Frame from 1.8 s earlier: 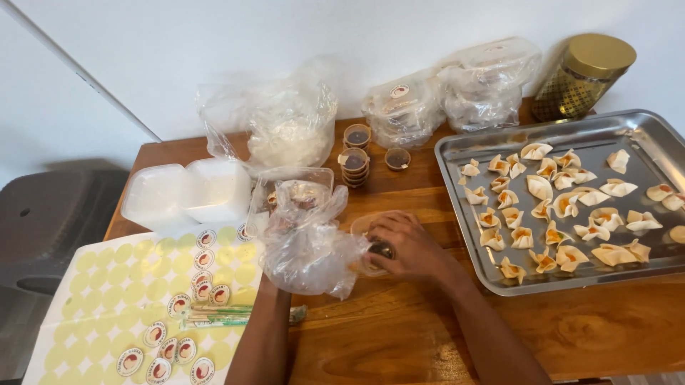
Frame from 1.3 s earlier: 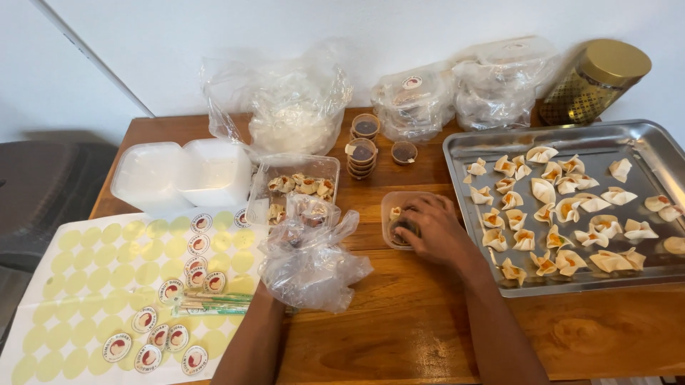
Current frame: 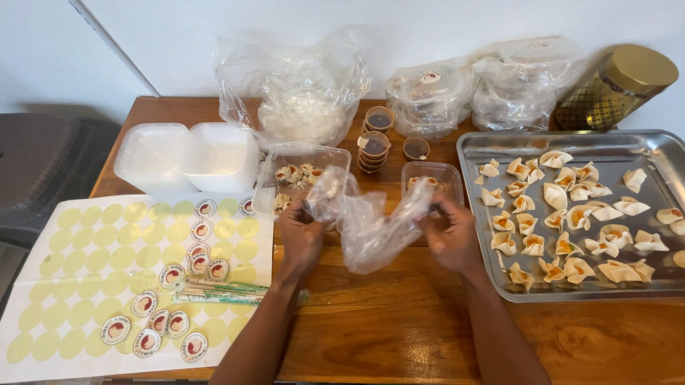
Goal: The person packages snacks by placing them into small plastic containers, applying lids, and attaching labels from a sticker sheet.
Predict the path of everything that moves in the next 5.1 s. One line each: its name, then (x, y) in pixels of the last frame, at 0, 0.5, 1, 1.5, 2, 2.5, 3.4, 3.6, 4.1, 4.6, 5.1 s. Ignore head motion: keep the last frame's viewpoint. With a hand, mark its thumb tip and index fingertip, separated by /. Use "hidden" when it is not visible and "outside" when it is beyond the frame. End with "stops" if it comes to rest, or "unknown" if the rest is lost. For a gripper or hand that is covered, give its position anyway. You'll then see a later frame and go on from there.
clear plastic bag: (369, 222) (399, 202) (413, 259) (383, 254) (393, 228) (387, 244) (383, 238) (386, 250) (391, 246) (390, 246) (375, 224)
left hand: (345, 214)/(331, 213) (298, 193)/(283, 205) (358, 219)/(322, 186) (381, 250)/(353, 212) (340, 219)/(339, 201) (347, 258)/(350, 211) (350, 256)/(344, 206) (372, 281)/(374, 232) (365, 232)/(366, 220) (390, 239)/(390, 228) (318, 214)/(321, 206)
right hand: (410, 215)/(410, 210) (488, 185)/(501, 179) (423, 222)/(403, 222) (390, 222)/(388, 224) (424, 208)/(423, 196) (422, 223)/(418, 234) (420, 212)/(426, 238) (422, 208)/(414, 228) (414, 219)/(419, 222) (413, 211)/(407, 229) (413, 235)/(404, 230)

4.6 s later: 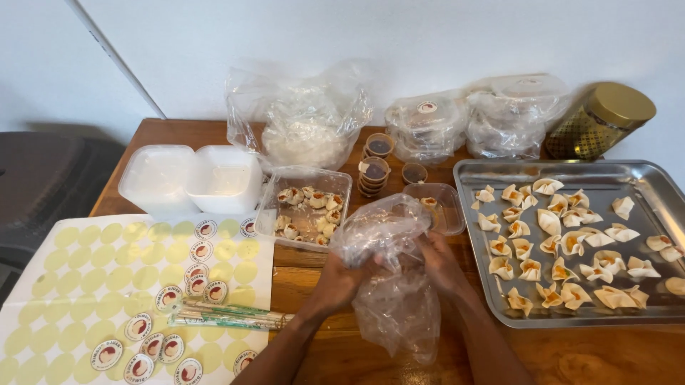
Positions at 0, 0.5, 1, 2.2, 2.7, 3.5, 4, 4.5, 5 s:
clear plastic bag: (391, 267) (376, 246) (403, 251) (411, 294) (396, 299) (394, 307) (396, 296) (410, 294) (403, 293)
left hand: (390, 261)/(391, 249) (318, 235)/(321, 227) (315, 251)/(327, 208) (398, 311)/(392, 269) (356, 303)/(352, 279) (369, 347)/(369, 281) (385, 328)/(384, 264) (393, 315)/(396, 273) (389, 330)/(386, 257)
right hand: (413, 234)/(407, 251) (413, 257)/(404, 252) (450, 270)/(451, 275) (421, 331)/(412, 268) (436, 306)/(440, 272) (392, 332)/(398, 263) (395, 325)/(400, 261) (404, 310)/(386, 269) (402, 326)/(391, 272)

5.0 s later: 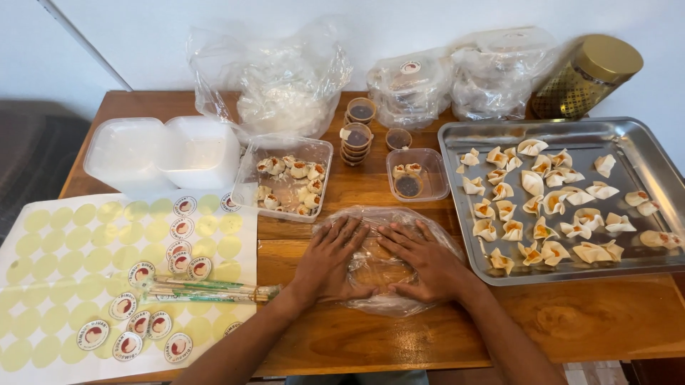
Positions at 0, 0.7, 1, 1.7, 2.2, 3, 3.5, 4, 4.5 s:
left hand: (375, 296)/(370, 225) (376, 285)/(369, 224) (370, 287)/(365, 224) (340, 242)/(340, 222) (306, 208)/(309, 205) (377, 273)/(379, 239) (365, 254)/(372, 246) (192, 180)/(199, 184) (143, 178)/(140, 177)
right hand: (387, 292)/(376, 240) (368, 279)/(366, 231) (377, 272)/(377, 223) (376, 245)/(372, 223) (369, 240)/(366, 229) (393, 257)/(385, 237) (396, 224)/(394, 220) (421, 204)/(421, 204) (416, 207)/(418, 199)

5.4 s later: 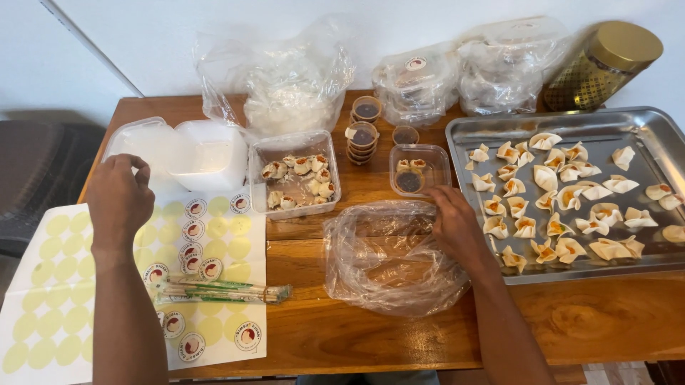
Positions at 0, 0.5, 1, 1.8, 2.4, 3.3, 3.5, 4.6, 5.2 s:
small clear snack container: (420, 171) (418, 170) (415, 168) (417, 168) (422, 162) (386, 243) (382, 243) (388, 243) (388, 245)
small cup of dark sauce: (409, 181) (409, 181) (403, 178) (406, 179) (412, 173) (376, 250) stops
clear plastic lid: (148, 148) (90, 125) (363, 200) (358, 206) (353, 202) (346, 201) (369, 223) (386, 238) (387, 240)
left hand: (140, 172)/(143, 171) (63, 173)/(77, 174) (318, 209)/(326, 213) (319, 214)/(321, 215) (311, 212)/(314, 213) (304, 213)/(307, 215) (321, 221)/(329, 216) (385, 271)/(370, 213) (384, 276)/(379, 220)
right hand: (441, 209)/(424, 191) (438, 208)/(423, 191) (435, 204)/(419, 192) (432, 201)/(417, 195) (431, 201)/(422, 190) (401, 280)/(393, 277) (426, 259)/(433, 237) (416, 218)/(409, 210) (413, 210)/(406, 208)

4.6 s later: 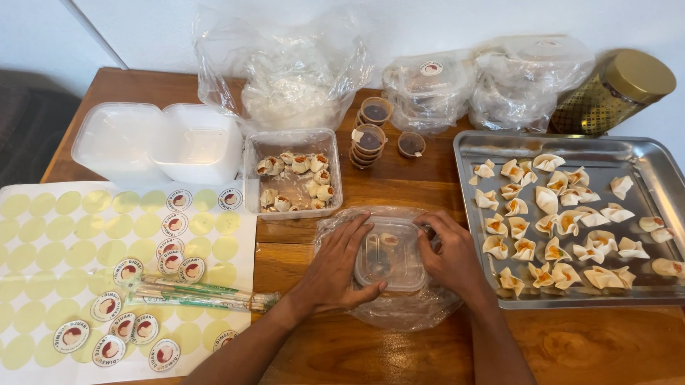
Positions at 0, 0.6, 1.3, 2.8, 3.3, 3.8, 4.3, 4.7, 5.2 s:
small clear snack container: (390, 258) (391, 260) (391, 261) (386, 260) (385, 259) (381, 248) (381, 242) stops
clear plastic lid: (390, 252) (391, 255) (391, 256) (386, 254) (385, 254) (381, 244) (380, 237) stops
left hand: (386, 288)/(374, 224) (384, 293)/(383, 233) (387, 295)/(382, 233) (389, 296)/(381, 225) (383, 287)/(381, 226) (378, 267)/(373, 221) (175, 225)/(163, 211) (190, 224)/(159, 221) (196, 270)/(189, 248)
right hand: (420, 233)/(414, 224) (420, 225)/(412, 222) (413, 225)/(414, 203) (363, 271)/(371, 223) (371, 303)/(375, 220) (373, 284)/(376, 210) stops

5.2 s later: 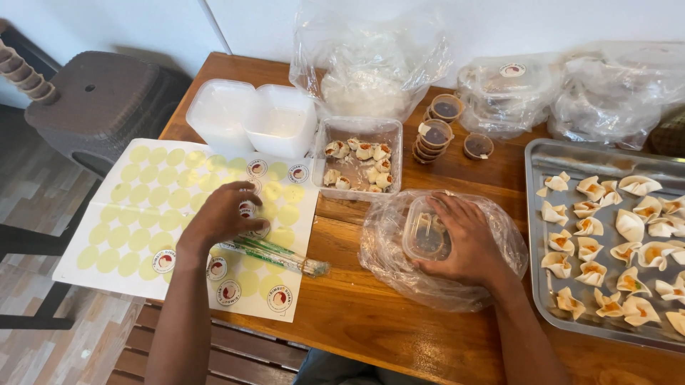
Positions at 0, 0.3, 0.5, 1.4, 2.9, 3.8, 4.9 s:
small clear snack container: (431, 232) (431, 233) (430, 233) (452, 246) (441, 234) (436, 231) (433, 226)
clear plastic lid: (431, 228) (431, 229) (430, 228) (453, 240) (442, 229) (436, 226) (433, 221)
round logo sticker: (261, 228) (262, 227) (280, 219) (446, 236) (441, 227) stops
left hand: (263, 226)/(259, 207) (256, 228)/(261, 221) (276, 221)/(278, 216) (442, 245)/(442, 239) (448, 263)/(430, 224) (448, 265)/(432, 242) (445, 263)/(434, 233)
right hand: (416, 267)/(429, 200) (417, 267)/(429, 201) (417, 268)/(428, 199) (448, 241)/(466, 218) (452, 227)/(462, 223) (448, 227)/(442, 222) (440, 234)/(448, 229)

